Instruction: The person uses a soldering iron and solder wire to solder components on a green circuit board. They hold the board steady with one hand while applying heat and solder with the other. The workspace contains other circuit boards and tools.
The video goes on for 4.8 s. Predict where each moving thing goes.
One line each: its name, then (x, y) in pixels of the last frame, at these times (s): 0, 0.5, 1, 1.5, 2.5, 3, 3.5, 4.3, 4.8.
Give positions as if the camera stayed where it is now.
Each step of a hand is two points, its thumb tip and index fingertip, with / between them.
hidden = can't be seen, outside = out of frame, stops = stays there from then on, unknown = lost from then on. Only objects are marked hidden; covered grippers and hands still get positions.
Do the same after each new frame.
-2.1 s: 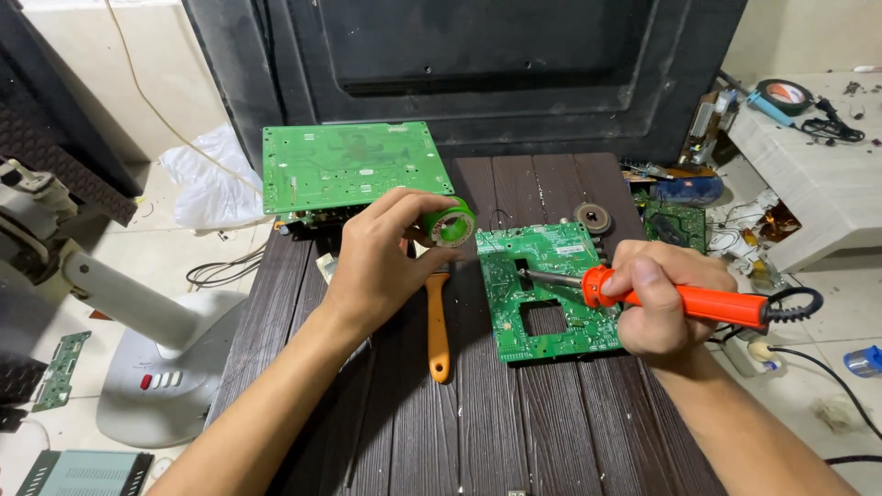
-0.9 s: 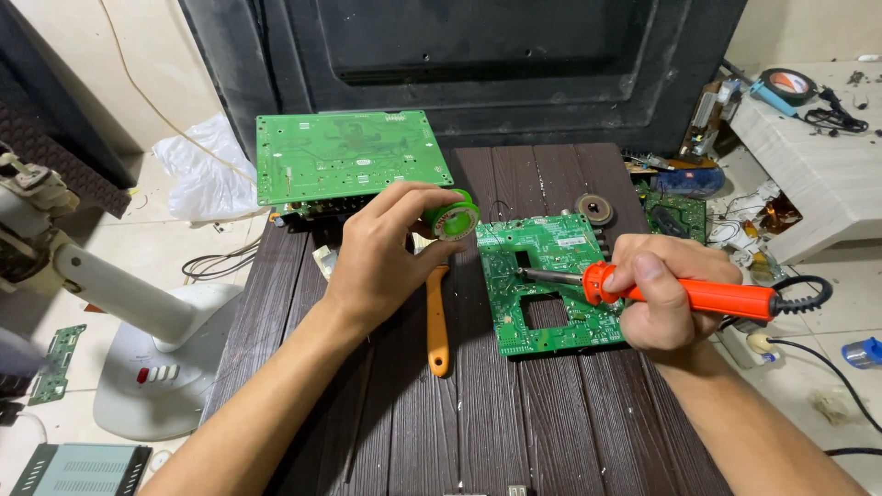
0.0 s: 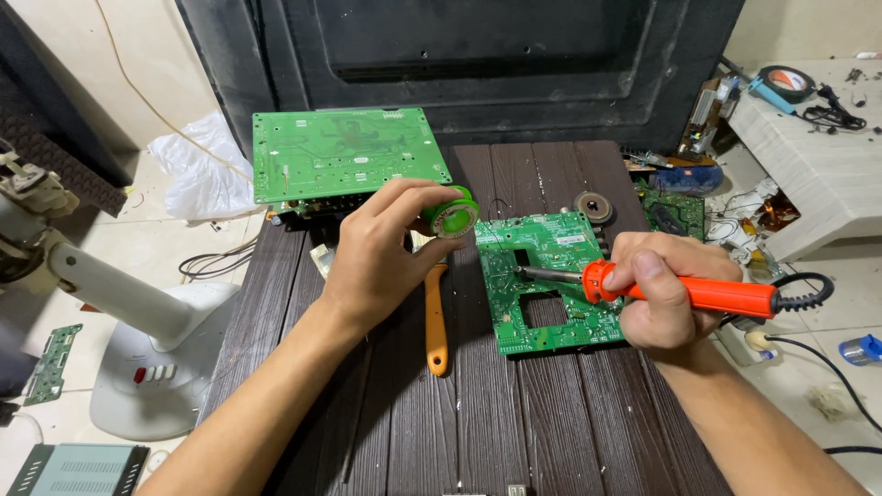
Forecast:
green solder wire spool: (451, 215) (454, 217) (453, 217) (453, 216) (458, 219) (460, 222) (462, 224) stops
left hand: (462, 236)/(456, 196) (467, 238)/(461, 200) (463, 240)/(459, 203) (462, 235)/(458, 200) (467, 238)/(463, 203) (466, 240)/(465, 207) (468, 246)/(467, 208) (471, 249)/(470, 209) (472, 252)/(472, 214)

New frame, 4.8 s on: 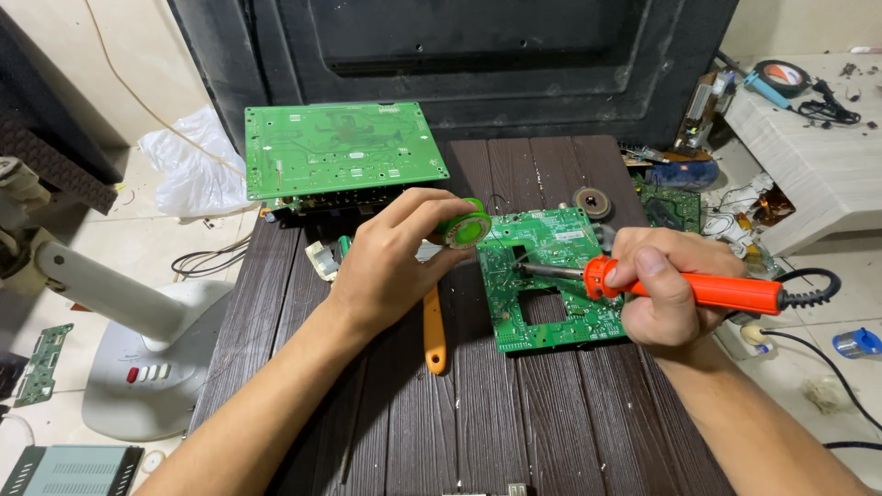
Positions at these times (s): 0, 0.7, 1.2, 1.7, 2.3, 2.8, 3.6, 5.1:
green solder wire spool: (464, 226) (468, 231) (450, 221) (453, 281) (460, 313) stops
left hand: (470, 248)/(469, 210) (473, 252)/(475, 216) (466, 246)/(456, 199) (475, 322)/(442, 269) (477, 317)/(441, 295) (476, 274)/(477, 273) stops

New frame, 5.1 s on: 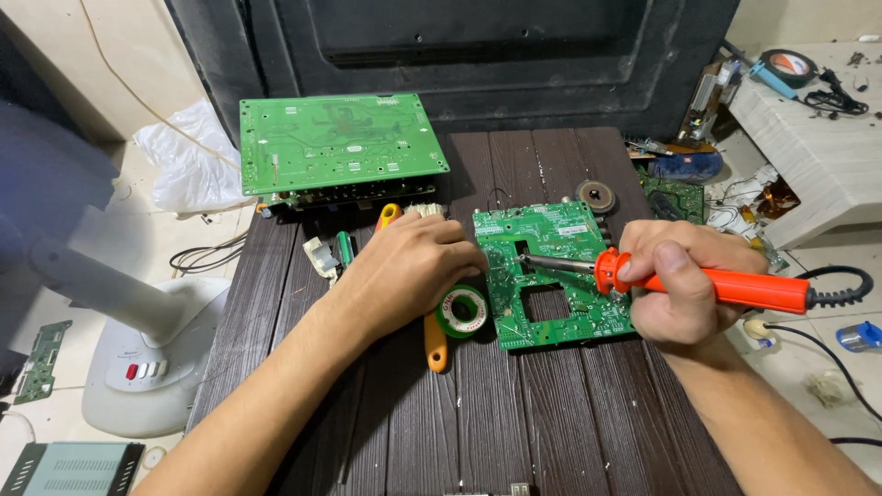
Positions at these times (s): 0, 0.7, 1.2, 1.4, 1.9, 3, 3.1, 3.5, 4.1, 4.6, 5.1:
orange-red soldering iron: (666, 280) (665, 277) (669, 275) (663, 272) (661, 265) (661, 274) (663, 276) (661, 272) (659, 272) (655, 278) (640, 273)
left hand: (480, 266)/(477, 269) (478, 273)/(479, 272) (480, 271)/(477, 273) (479, 266)/(476, 273) (479, 271)/(478, 273) (490, 261)/(483, 258) (484, 255)/(479, 253) (490, 263)/(483, 262) (479, 239)/(470, 238) (477, 239)/(477, 234) (472, 248)/(471, 246)
right hand: (663, 251)/(628, 269) (673, 249)/(630, 269) (676, 245)/(631, 268) (679, 238)/(631, 258) (669, 233)/(625, 265) (663, 249)/(622, 270) (671, 249)/(626, 266) (671, 245)/(626, 269) (663, 244)/(622, 267) (656, 255)/(614, 274) (647, 249)/(607, 270)

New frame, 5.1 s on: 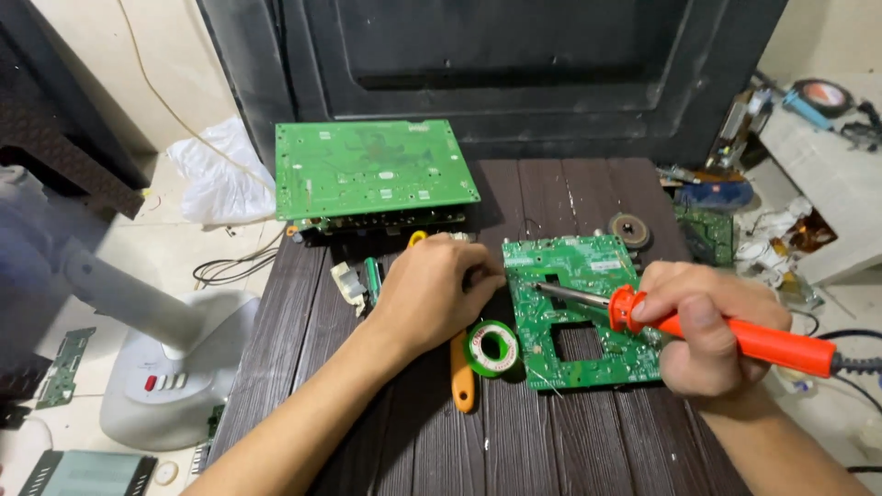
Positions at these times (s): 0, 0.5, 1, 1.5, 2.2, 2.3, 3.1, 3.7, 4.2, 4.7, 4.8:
orange-red soldering iron: (682, 322) (673, 321) (671, 318) (669, 319) (679, 316) (674, 317) (674, 319) (671, 319) (675, 304) (681, 307) (683, 307)
left hand: (499, 280)/(498, 279) (496, 281)/(492, 280) (493, 282)/(492, 282) (509, 279)/(496, 280) (511, 277)/(493, 278) (512, 277)/(493, 278) (512, 275)/(493, 278) (520, 275)/(497, 281) (498, 280)/(499, 289) stops
right hand: (692, 298)/(644, 315) (683, 298)/(639, 313) (684, 293)/(638, 309) (680, 296)/(637, 310) (690, 293)/(645, 308) (685, 294)/(640, 309) (688, 296)/(644, 310) (668, 290)/(635, 305) (684, 275)/(646, 295) (693, 279)/(654, 300) (695, 280)/(654, 298)

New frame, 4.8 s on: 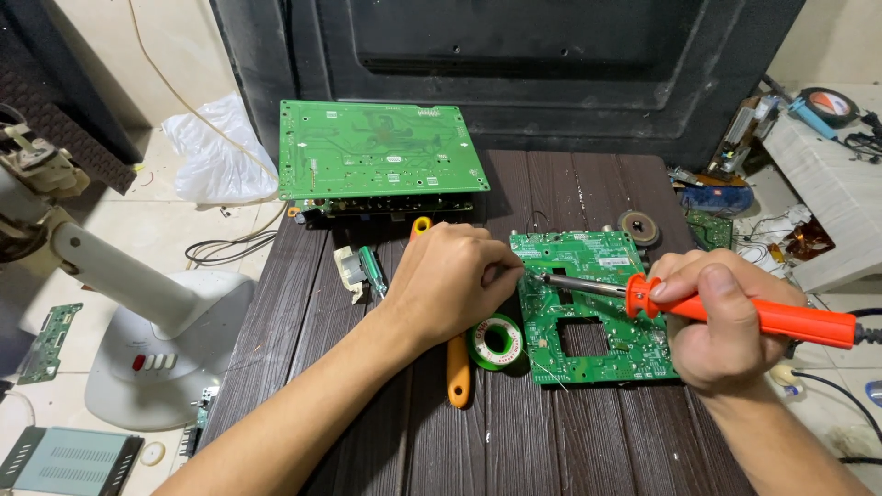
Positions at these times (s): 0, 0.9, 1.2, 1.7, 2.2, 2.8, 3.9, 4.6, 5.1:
orange-red soldering iron: (696, 304) (695, 307) (690, 309) (690, 310) (686, 309) (691, 309) (701, 308) (705, 324) (688, 330)
left hand: (509, 270)/(510, 278) (511, 270)/(512, 276) (513, 270)/(513, 275) (514, 269)/(512, 274) (516, 271)/(514, 274) (520, 270)/(518, 273) (507, 275)/(505, 260) (523, 269)/(511, 270) (521, 265)/(508, 268)
right hand: (711, 277)/(666, 294) (712, 280)/(666, 296) (703, 281)/(660, 299) (704, 283)/(660, 300) (700, 283)/(656, 302) (706, 279)/(659, 298) (709, 291)/(660, 297) (712, 303)/(659, 312) (697, 306)/(647, 320)

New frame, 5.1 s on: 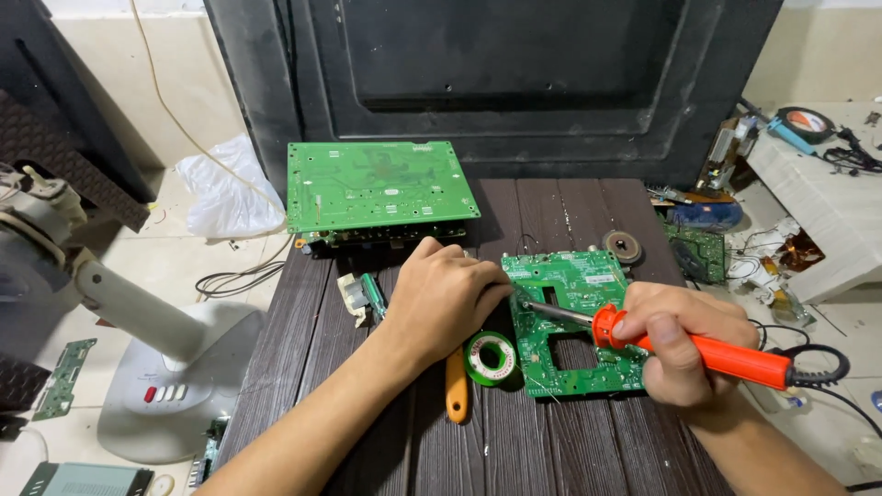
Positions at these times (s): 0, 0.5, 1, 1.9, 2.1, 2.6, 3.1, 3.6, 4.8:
orange-red soldering iron: (657, 339) (656, 338) (657, 338) (653, 338) (654, 339) (657, 338) (663, 333) (668, 322) (696, 324)
right hand: (661, 316)/(622, 332) (657, 315)/(622, 326) (661, 316)/(623, 323) (656, 315)/(620, 327) (657, 320)/(622, 327) (661, 319)/(623, 326) (672, 315)/(631, 318) (677, 302)/(638, 311) (710, 307)/(656, 312)

